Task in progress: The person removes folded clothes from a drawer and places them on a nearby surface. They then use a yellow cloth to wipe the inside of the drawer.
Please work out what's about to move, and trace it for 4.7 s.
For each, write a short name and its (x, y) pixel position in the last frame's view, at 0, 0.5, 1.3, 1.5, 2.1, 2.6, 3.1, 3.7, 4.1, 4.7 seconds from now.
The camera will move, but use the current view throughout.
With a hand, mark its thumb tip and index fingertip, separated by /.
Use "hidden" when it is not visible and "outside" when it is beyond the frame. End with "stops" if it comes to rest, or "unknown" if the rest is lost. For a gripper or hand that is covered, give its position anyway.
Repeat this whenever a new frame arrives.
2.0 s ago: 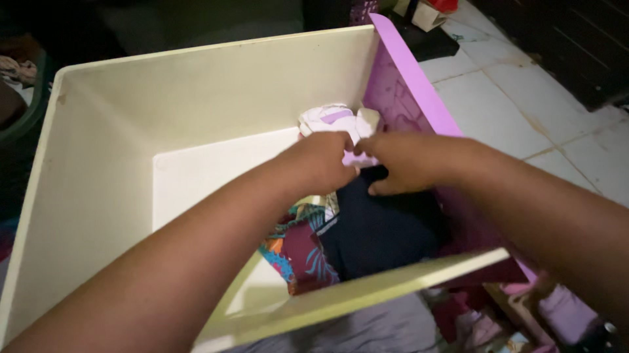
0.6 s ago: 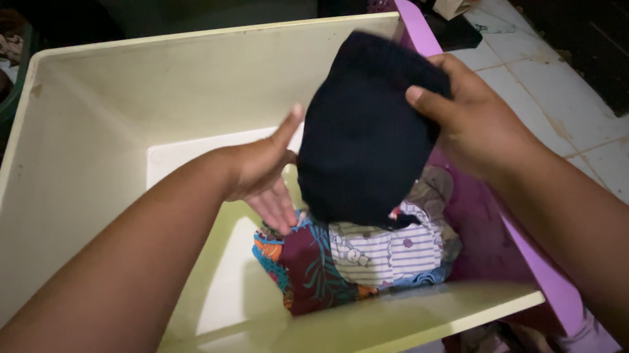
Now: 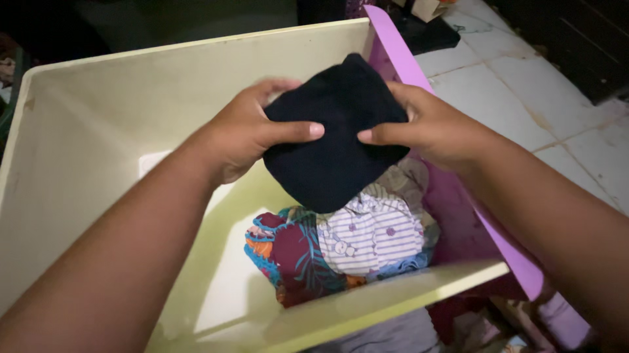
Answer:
folded black garment: (336, 135) (368, 152) outside outside outside outside outside stops
white and purple striped shorts: (371, 233) (371, 233) (371, 233) (371, 233) (371, 233) (371, 233) (371, 233) (371, 233) (371, 233) (359, 221)
left hand: (318, 131)/(311, 98) (350, 114)/(355, 114) outside outside outside outside outside (348, 124)/(346, 104) (332, 220)/(332, 220) (335, 246)/(343, 232)
right hand: (367, 137)/(351, 102) (417, 126)/(372, 80) outside outside outside outside outside (394, 199)/(378, 187) (379, 220)/(358, 226) (370, 217)/(363, 223)

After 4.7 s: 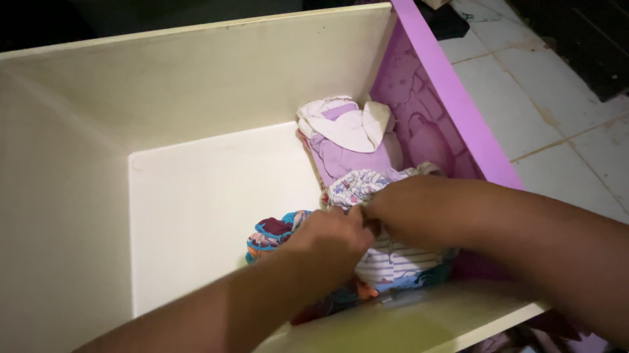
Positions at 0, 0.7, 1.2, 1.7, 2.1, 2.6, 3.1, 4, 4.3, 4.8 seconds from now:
white and purple striped shorts: (388, 235) (365, 184) (330, 160) (426, 162) outside outside outside outside outside outside
left hand: (349, 252)/(358, 237) (353, 154)/(324, 200) (336, 148)/(328, 118) (400, 146)/(392, 81) outside outside outside outside outside (592, 187)/(610, 162)
right hand: (392, 225)/(381, 229) (383, 204)/(372, 178) (363, 227)/(339, 166) (444, 96)/(446, 99) outside outside outside outside outside outside

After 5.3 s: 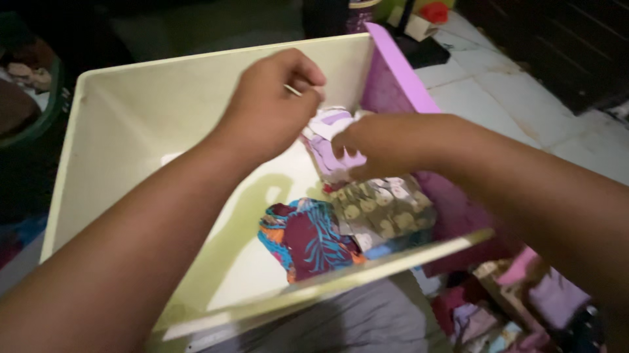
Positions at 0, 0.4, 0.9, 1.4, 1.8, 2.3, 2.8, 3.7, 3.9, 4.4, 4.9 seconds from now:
grey bunny-print shorts: (383, 209) (383, 209) (379, 179) (350, 175) (324, 171) (323, 191) (327, 125) outside outside outside outside
left hand: (317, 96)/(317, 87) (328, 133)/(330, 134) (324, 169)/(327, 171) (325, 185)/(335, 201) (314, 161)/(326, 180) (314, 177)/(304, 154) (307, 122)/(304, 94) outside outside outside outside
right hand: (352, 180)/(338, 159) (345, 196)/(337, 190) (379, 252)/(347, 213) (353, 193)/(343, 194) (342, 181)/(336, 176) (318, 179)/(318, 176) (323, 128)/(322, 83) outside outside outside outside

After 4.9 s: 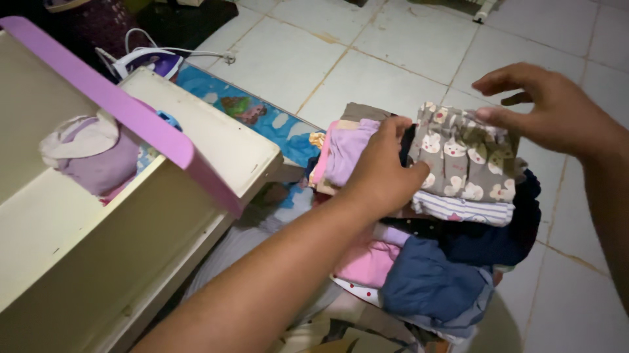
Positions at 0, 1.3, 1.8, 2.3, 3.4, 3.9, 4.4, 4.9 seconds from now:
lilac shirt with white collar: (93, 154) (93, 154) (88, 150) (88, 146) outside (128, 81) (406, 89) (474, 139)
left hand: (427, 163)/(407, 121) outside outside (29, 164)/(79, 184) outside outside (325, 90)/(320, 34) (433, 171)/(414, 120)
right hand: (478, 118)/(482, 88) (42, 187)/(14, 164) (114, 207)/(96, 184) (129, 186)/(110, 158) outside outside (395, 43)/(385, 16) (477, 109)/(475, 89)

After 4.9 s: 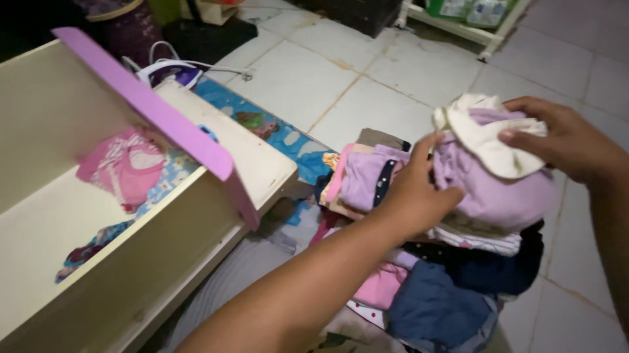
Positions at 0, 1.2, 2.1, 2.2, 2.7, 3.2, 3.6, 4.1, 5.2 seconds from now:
lilac shirt with white collar: (491, 165) (462, 193) stops
pink and white garment: (123, 167) (123, 167) (123, 167) (123, 167) (123, 167) (123, 167) (116, 157) (66, 193) outside
left hand: (457, 195)/(438, 144) (429, 203)/(421, 166) outside outside outside (39, 160)/(10, 131) (80, 182)/(82, 179) (44, 175)/(98, 182) outside
right hand: (499, 137)/(496, 118) (506, 122)/(505, 94) (151, 139)/(122, 89) (95, 166)/(60, 118) (61, 200)/(41, 172) (143, 214)/(140, 211) (171, 209)/(149, 185) (63, 194)/(46, 176) outside

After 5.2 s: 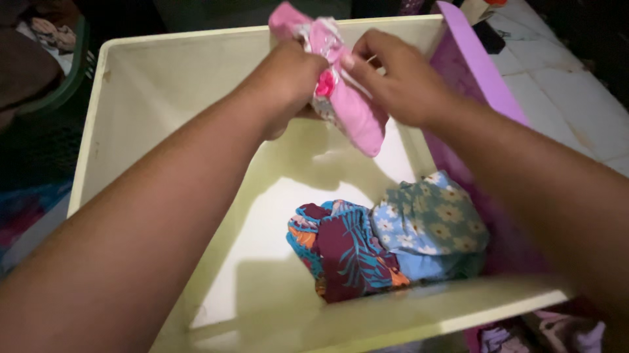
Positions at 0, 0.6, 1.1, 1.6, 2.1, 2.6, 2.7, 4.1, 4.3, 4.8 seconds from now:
pink and white garment: (334, 78) (503, 89) outside outside outside outside outside outside stops
left hand: (328, 62)/(333, 58) (483, 39)/(491, 40) outside outside outside (595, 302)/(576, 273) (595, 303)/(575, 266) (562, 108)/(557, 56) (421, 110)/(414, 81) (330, 132)/(325, 109)
right hand: (340, 58)/(352, 58) (550, 19)/(531, 51) outside outside outside outside outside (602, 179)/outside (491, 167)/(498, 114) (398, 197)/(379, 155)

